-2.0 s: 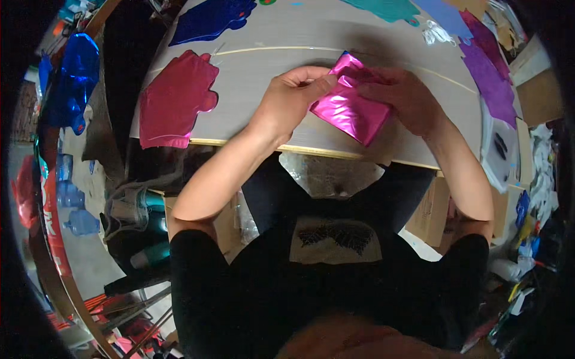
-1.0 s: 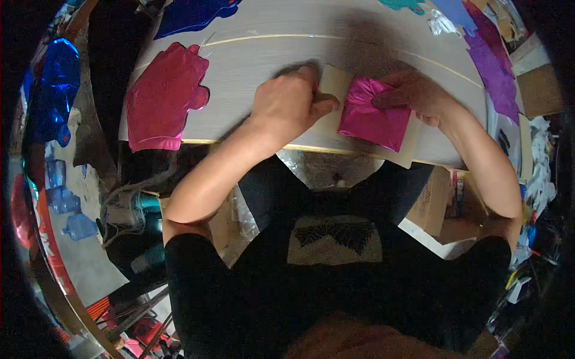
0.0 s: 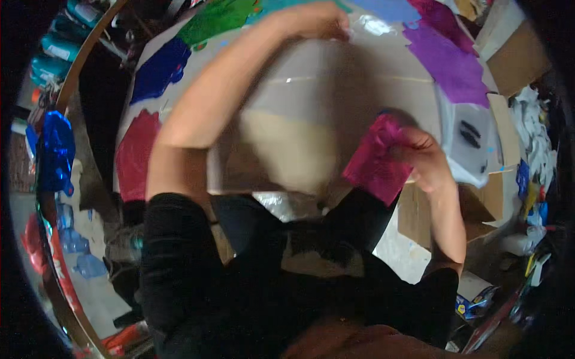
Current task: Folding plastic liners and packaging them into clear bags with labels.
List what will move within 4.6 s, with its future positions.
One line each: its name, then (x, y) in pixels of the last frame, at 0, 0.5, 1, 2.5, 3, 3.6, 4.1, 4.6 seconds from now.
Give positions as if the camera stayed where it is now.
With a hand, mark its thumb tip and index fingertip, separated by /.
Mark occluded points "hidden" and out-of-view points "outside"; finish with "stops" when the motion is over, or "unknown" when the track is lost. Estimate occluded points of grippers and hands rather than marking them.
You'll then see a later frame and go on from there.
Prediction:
folded pink foil liner: (380, 160) (325, 155) (299, 141) (282, 138) (285, 140) (290, 142) (293, 147) (291, 142)
backing card with blue barcode header: (289, 154) (289, 154) (289, 154) (288, 143) (287, 143) (302, 139) stops
small white ribbon bundle: (352, 34) (275, 157) hidden hidden hidden hidden hidden hidden
left hand: (349, 40)/(345, 37) (269, 142)/(262, 128) (242, 149)/(231, 140) (241, 146)/(233, 125) (247, 150)/(233, 134) (266, 172)/(268, 162) (258, 145)/(255, 130) (259, 154)/(266, 146)
right hand: (392, 155)/(383, 139) (334, 147)/(325, 130) (296, 136)/(295, 125) (280, 129)/(272, 113) (282, 135)/(277, 122) (289, 129)/(266, 111) (289, 145)/(271, 125) (293, 161)/(282, 117)

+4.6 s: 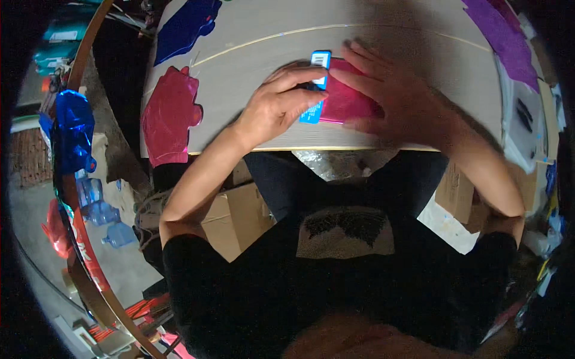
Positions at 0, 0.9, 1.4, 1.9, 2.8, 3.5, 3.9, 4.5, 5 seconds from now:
folded pink foil liner: (352, 92) (347, 93) (350, 90) (342, 85) (294, 86) (287, 84) (287, 85) (296, 94) (290, 85)
backing card with blue barcode header: (358, 93) (354, 96) (358, 91) (351, 88) (302, 84) (296, 82) (295, 83) (304, 94) (299, 89)
clear plastic bag: hidden hidden hidden hidden (416, 86) (394, 82) (398, 87) (395, 89) (394, 93)
left hand: (314, 105)/(322, 95) (315, 115)/(318, 98) (320, 110)/(323, 95) (310, 91)/(309, 71) (272, 91)/(262, 82) (261, 89)/(249, 83) (263, 94)/(245, 86) (267, 97)/(257, 81) (264, 84)/(262, 63)
right hand: (354, 114)/(341, 64) (369, 129)/(357, 79) (359, 113)/(358, 66) (524, 162)/(529, 140) (412, 104)/(407, 89) (380, 97)/(360, 88) (377, 97)/(366, 90) (369, 84)/(363, 56) (366, 87)/(363, 58)

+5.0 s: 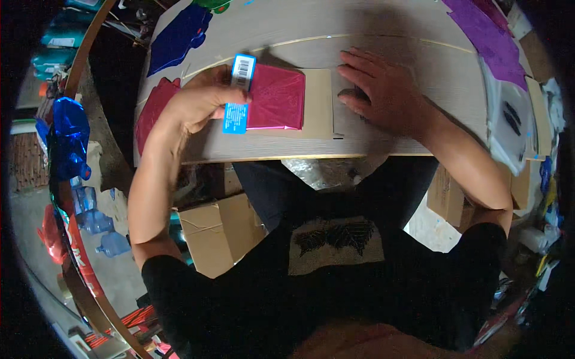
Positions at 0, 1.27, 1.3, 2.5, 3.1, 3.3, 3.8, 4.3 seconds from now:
folded pink foil liner: (274, 97) (298, 90) (297, 88) (302, 93) (305, 93) (306, 93) (310, 89) (312, 87)
backing card with blue barcode header: (283, 101) (305, 92) (304, 91) (310, 95) (313, 96) (314, 97) (318, 90) (320, 87)
clear plastic bag: (376, 101) (363, 93) (363, 90) (357, 94) (364, 99) (361, 101) (360, 93) (344, 87)
left hand: (249, 96)/(248, 76) (276, 89)/(274, 75) (276, 88)/(274, 75) (284, 88)/(279, 75) (282, 89)/(278, 77) (283, 89)/(278, 77) (288, 91)/(283, 74) (296, 91)/(291, 74)
right hand: (348, 96)/(345, 68) (352, 115)/(330, 96) (353, 115)/(332, 97) (336, 102)/(333, 99) (341, 73)/(334, 68) (339, 72)/(335, 62) (339, 123)/(331, 60) (309, 122)/(303, 56)

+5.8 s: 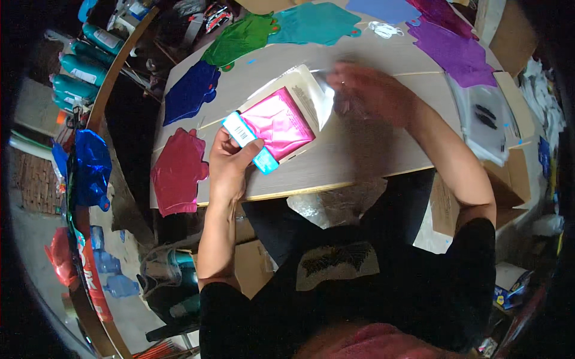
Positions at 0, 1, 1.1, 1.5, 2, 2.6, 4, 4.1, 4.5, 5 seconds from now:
folded pink foil liner: (278, 125) (274, 123) (272, 123) (277, 126) (280, 122) (302, 136) (306, 133) (307, 132) (307, 128) (302, 129)
backing card with blue barcode header: (281, 118) (280, 115) (278, 115) (280, 119) (283, 116) (305, 132) (304, 131) (305, 129) (303, 127) (297, 131)
clear plastic bag: (310, 103) (301, 98) (299, 97) (300, 103) (299, 104) (313, 120) (301, 126) (302, 124) (299, 122) (291, 125)
left hand: (259, 141)/(245, 123) (258, 141)/(242, 127) (257, 142)/(242, 127) (263, 145)/(247, 131) (274, 143)/(265, 134) (286, 142)/(283, 147) (307, 132)/(315, 108) (307, 134)/(314, 109) (309, 143)/(312, 111) (316, 144)/(313, 129)
right hand: (343, 72)/(337, 85) (337, 93)/(334, 96) (337, 95)/(329, 98) (333, 78)/(320, 76) (346, 119)/(344, 93) (316, 172)/(303, 145) (334, 170)/(318, 154) (334, 169)/(318, 153) (336, 166)/(320, 152) (347, 154)/(328, 146)

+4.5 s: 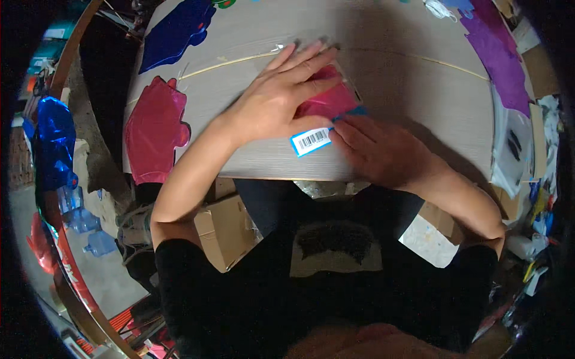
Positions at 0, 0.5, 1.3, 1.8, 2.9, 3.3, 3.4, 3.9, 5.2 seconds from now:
folded pink foil liner: (327, 98) (320, 97) (307, 96) (292, 97) (298, 94) (294, 94) (297, 93) (295, 90) (318, 70)
backing card with blue barcode header: (322, 95) (311, 98) (300, 97) (286, 105) (294, 92) (291, 93) (293, 92) (292, 88) (315, 66)
clear plastic bag: (317, 88) (305, 90) (293, 90) (280, 101) (291, 87) (286, 89) (289, 87) (289, 84) (313, 62)
left hand: (326, 118)/(337, 78) (334, 120)/(334, 100) (332, 107)/(330, 104) (323, 111)/(321, 105) (294, 123)/(286, 117) (283, 118)/(282, 108) (284, 120)/(288, 107) (273, 133)/(270, 127) (304, 106)/(291, 83)
right hand: (354, 154)/(338, 133) (369, 141)/(350, 127) (371, 131)/(352, 126) (361, 128)/(341, 121) (348, 134)/(322, 118) (336, 139)/(311, 126) (337, 138)/(311, 126) (333, 136)/(307, 124) (351, 125)/(328, 109)

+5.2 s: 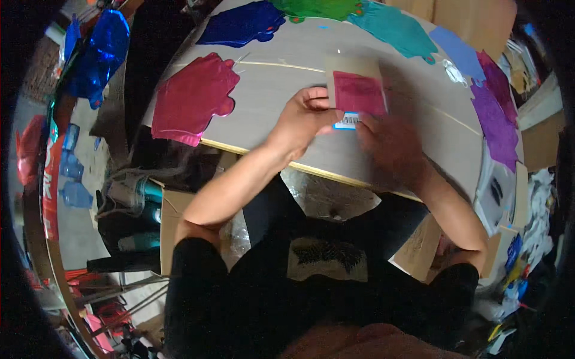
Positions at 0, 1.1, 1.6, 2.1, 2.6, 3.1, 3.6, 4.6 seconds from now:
folded pink foil liner: (359, 93) (359, 91) (355, 99) (358, 100) (355, 98) (357, 98) (352, 100) (357, 108)
backing card with blue barcode header: (358, 90) (356, 81) (355, 97) (358, 97) (353, 95) (356, 96) (350, 97) (356, 105)
clear plastic bag: (358, 86) (355, 78) (355, 95) (359, 95) (352, 94) (355, 95) (349, 95) (356, 105)
left hand: (343, 115)/(335, 97) (329, 139)/(329, 128) (316, 135)/(308, 109) (335, 138)/(342, 122) (342, 134)/(345, 123) (345, 131)/(344, 126) (345, 138)/(346, 132) (334, 155)/(343, 138)
right hand: (369, 143)/(359, 122) (378, 134)/(373, 133) (465, 164)/(472, 156) (506, 200)/(507, 201) (525, 209)/(526, 212) (406, 171)/(404, 161) (392, 129)/(396, 117) (374, 157)/(372, 146)

